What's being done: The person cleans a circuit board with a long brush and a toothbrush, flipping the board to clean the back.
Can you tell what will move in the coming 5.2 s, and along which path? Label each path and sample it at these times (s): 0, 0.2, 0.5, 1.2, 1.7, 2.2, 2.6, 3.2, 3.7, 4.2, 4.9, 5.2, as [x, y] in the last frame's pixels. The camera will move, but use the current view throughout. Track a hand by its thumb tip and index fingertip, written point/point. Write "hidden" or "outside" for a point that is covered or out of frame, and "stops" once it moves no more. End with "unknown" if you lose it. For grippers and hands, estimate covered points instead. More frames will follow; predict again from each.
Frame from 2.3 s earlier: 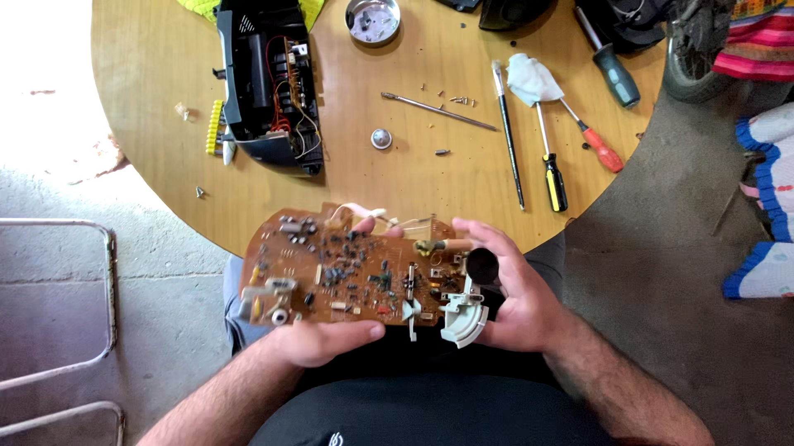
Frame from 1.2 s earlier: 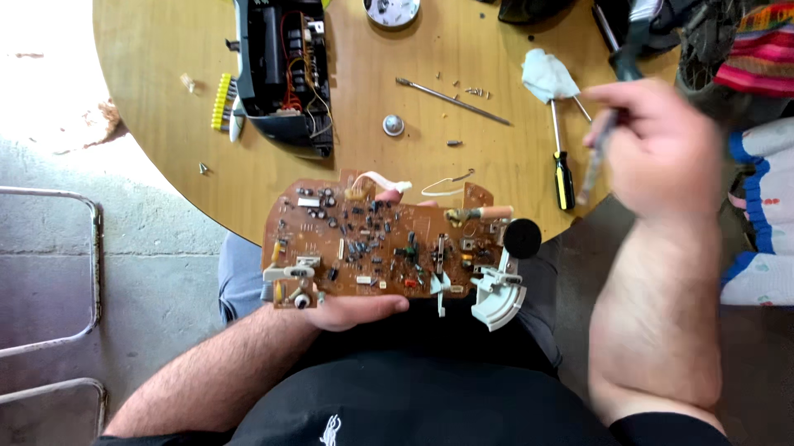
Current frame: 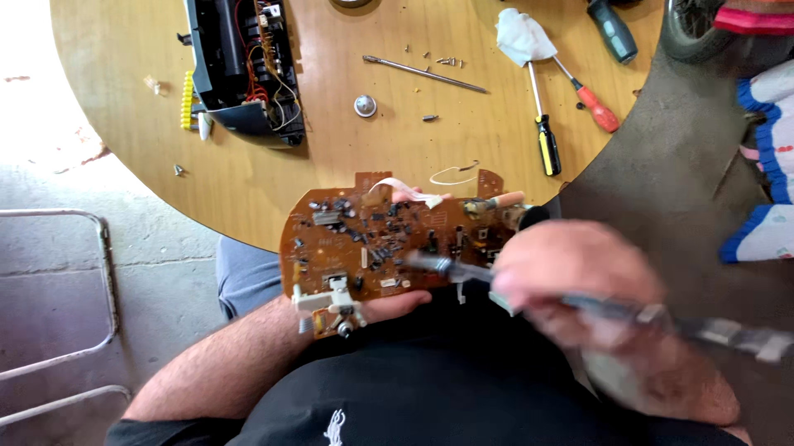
brown circuit board: [397, 250] [407, 244] [408, 240] [420, 244] [285, 198] [7, 241] [95, 314] [271, 196] [183, 227] outside outside [120, 281]
long black-handled paintbrush: [595, 305] [596, 325] [580, 322] [684, 255] [615, 214] [490, 186] [439, 152] stops
green and white toothbrush: [205, 123] [205, 123] [205, 123] [205, 123] [205, 123] [205, 123] [205, 123] [205, 123] [205, 123] [205, 123] [159, 57] [335, 72]
left hand: [360, 255]/[365, 198] [361, 251]/[365, 194] [400, 304]/[408, 201] [391, 307]/[436, 187] [225, 214]/[361, 184] outside/[118, 184] [144, 246]/[263, 201] [214, 201]/[349, 172] [106, 226]/[253, 197] outside/[72, 253] outside/[100, 282] [10, 294]/[171, 269]
right hand: [517, 321]/[497, 302] [578, 301]/[553, 297] [564, 312]/[534, 295] [720, 294]/[703, 271] [576, 257]/[581, 222] [478, 215]/[473, 199] [577, 223]/[571, 221] [472, 196]/[474, 183] [379, 202]/[374, 181] [181, 175]/[126, 91] [129, 99]/[125, 107] [61, 10]/[66, 19]

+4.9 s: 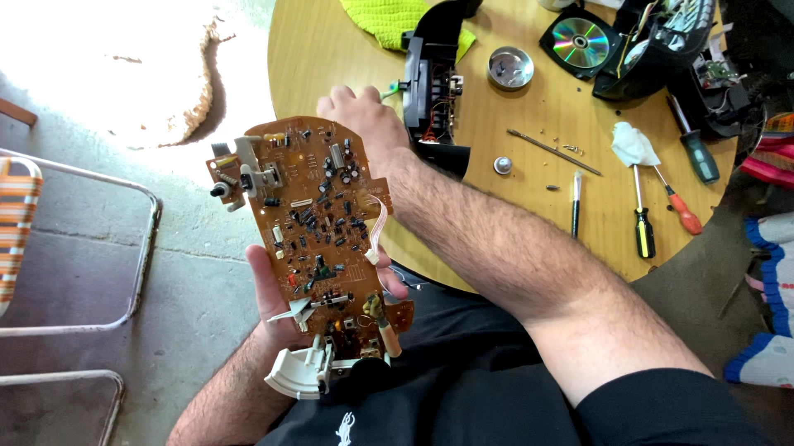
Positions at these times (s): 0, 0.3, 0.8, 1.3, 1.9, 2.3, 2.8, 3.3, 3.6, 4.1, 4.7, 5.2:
brown circuit board: [319, 248] [390, 261] [611, 273] [683, 204] [653, 212] [650, 219] [658, 219] [665, 205] [668, 207] [663, 198] [659, 217] [641, 224]
green and white toothbrush: [385, 95] [552, 147] outside [690, 288] [687, 252] [655, 255] [657, 250] [659, 264] [656, 277] [671, 269] [775, 347] [751, 252]
left hand: [249, 253]/[383, 258] [309, 250]/[429, 261] [558, 233]/[632, 322] [631, 182]/[694, 230] [600, 187]/[647, 247] [601, 196]/[640, 252] [619, 195]/[649, 245] [622, 188]/[661, 245] [621, 188]/[656, 247] [622, 191]/[672, 257] [593, 196]/[667, 263] [604, 195]/[649, 259]
right hand: [348, 119]/[340, 124] [381, 56]/[377, 61] outside [710, 315]/[723, 301] [684, 272]/[690, 257] [681, 263]/[681, 266] [685, 261]/[684, 269] [680, 276]/[682, 280] [676, 290]/[679, 288] [688, 275]/[687, 275] outside [790, 270]/[769, 257]

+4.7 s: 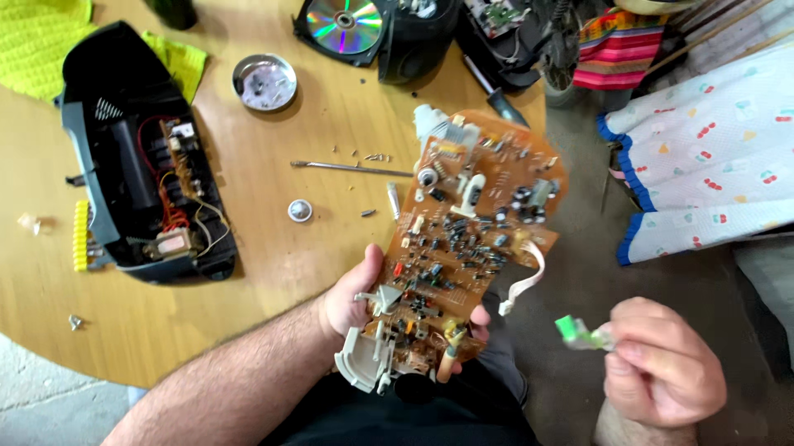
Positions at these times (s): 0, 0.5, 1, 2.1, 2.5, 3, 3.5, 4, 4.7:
brown circuit board: [453, 248] [449, 246] [453, 241] [442, 221] [442, 219] [436, 214] [444, 216] [444, 212] [443, 227]
green and white toothbrush: [605, 337] [552, 260] [551, 259] [541, 306] [546, 293] [534, 345] [506, 320] [470, 306] [520, 299]
left hand: [372, 251]/[481, 293] [394, 234]/[475, 274] [391, 224]/[474, 268] [370, 222]/[471, 268] [365, 223]/[471, 264] [360, 223]/[474, 267] [369, 232]/[469, 256] [370, 224]/[469, 247] [370, 226]/[468, 262]
right hand: [620, 361]/[631, 351] [585, 277]/[561, 271] [568, 280]/[560, 279] [559, 318]/[556, 317] [560, 315]/[556, 312] [562, 359]/[562, 340] [531, 344]/[524, 333] [507, 324]/[483, 314] [537, 316]/[532, 314]

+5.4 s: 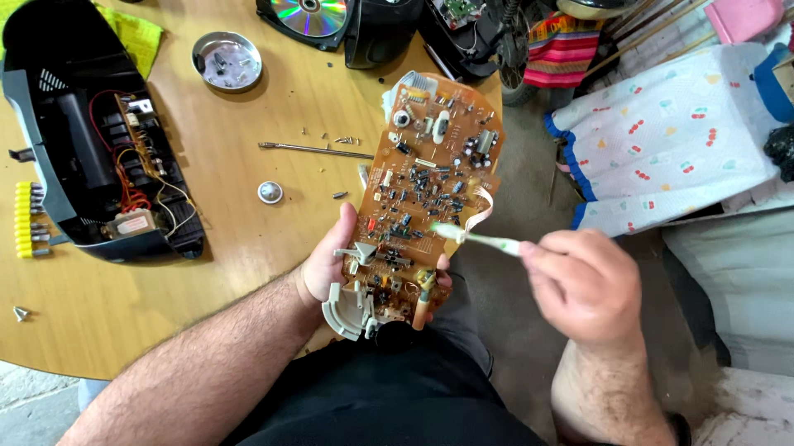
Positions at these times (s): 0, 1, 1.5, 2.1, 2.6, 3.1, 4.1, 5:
brown circuit board: [418, 208] [412, 216] [416, 210] [422, 216] [423, 214] [423, 223] [430, 263] [430, 275]
green and white toothbrush: [504, 244] [508, 235] [480, 240] [499, 216] [490, 219] [455, 242] [591, 230] [617, 182]
left hand: [344, 207]/[445, 266] [359, 205]/[438, 240] [353, 206]/[434, 247] [356, 199]/[439, 239] [356, 206]/[438, 244] [363, 221]/[441, 265] [374, 241]/[448, 284] [377, 248]/[447, 283]
right hand: [519, 264]/[512, 262] [536, 244]/[527, 245] [511, 247]/[507, 244] [510, 240]/[508, 242] [499, 241]/[495, 242] [471, 257]/[464, 257] [649, 227]/[617, 231] [672, 155]/[651, 155]

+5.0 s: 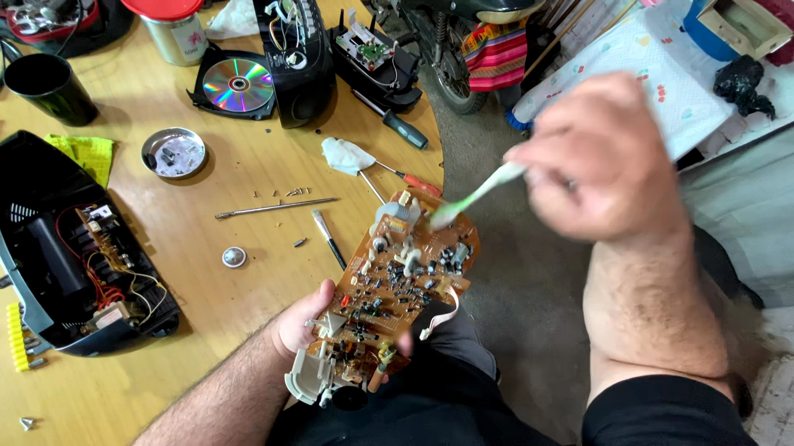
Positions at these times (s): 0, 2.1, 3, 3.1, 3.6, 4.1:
brown circuit board: [387, 297] [177, 432] [209, 370] [219, 360] [288, 366] [322, 335]
green and white toothbrush: [499, 177] hidden [389, 249] [395, 243] [451, 283] [398, 279]
left hand: [327, 286]/[408, 300] outside/[230, 409] [140, 435]/[267, 361] [160, 421]/[272, 352] [257, 437]/[305, 360] [321, 426]/[293, 336]

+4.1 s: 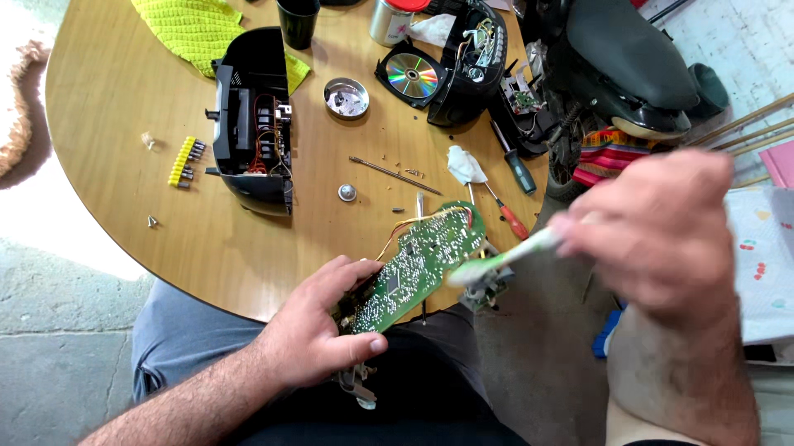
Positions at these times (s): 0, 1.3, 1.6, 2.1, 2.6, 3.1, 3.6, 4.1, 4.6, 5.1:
brown circuit board: [412, 275] [379, 294] [382, 286] [377, 272] [379, 272] [376, 273] [372, 272] [350, 235] [373, 270] [334, 229]
green and white toothbrush: [531, 245] [519, 191] [510, 179] [530, 154] [482, 217] [503, 198] [512, 198] [536, 226] [481, 281] [477, 257]
left hand: [384, 340]/[381, 267] [323, 288]/[407, 309] [324, 276]/[409, 299] [320, 266]/[403, 302] [321, 262]/[405, 295] [320, 258]/[403, 293] [318, 261]/[403, 300] [307, 244]/[390, 255] [311, 251]/[410, 295] [285, 230]/[372, 233]
right hand: [564, 248]/[558, 237] [535, 166]/[542, 167] [529, 152]/[536, 155] [527, 173]/[532, 180] [513, 193]/[520, 189] [512, 187]/[521, 182] [520, 188]/[529, 187] [550, 242]/[547, 229] [488, 297]/[491, 284] [475, 278]/[470, 268]

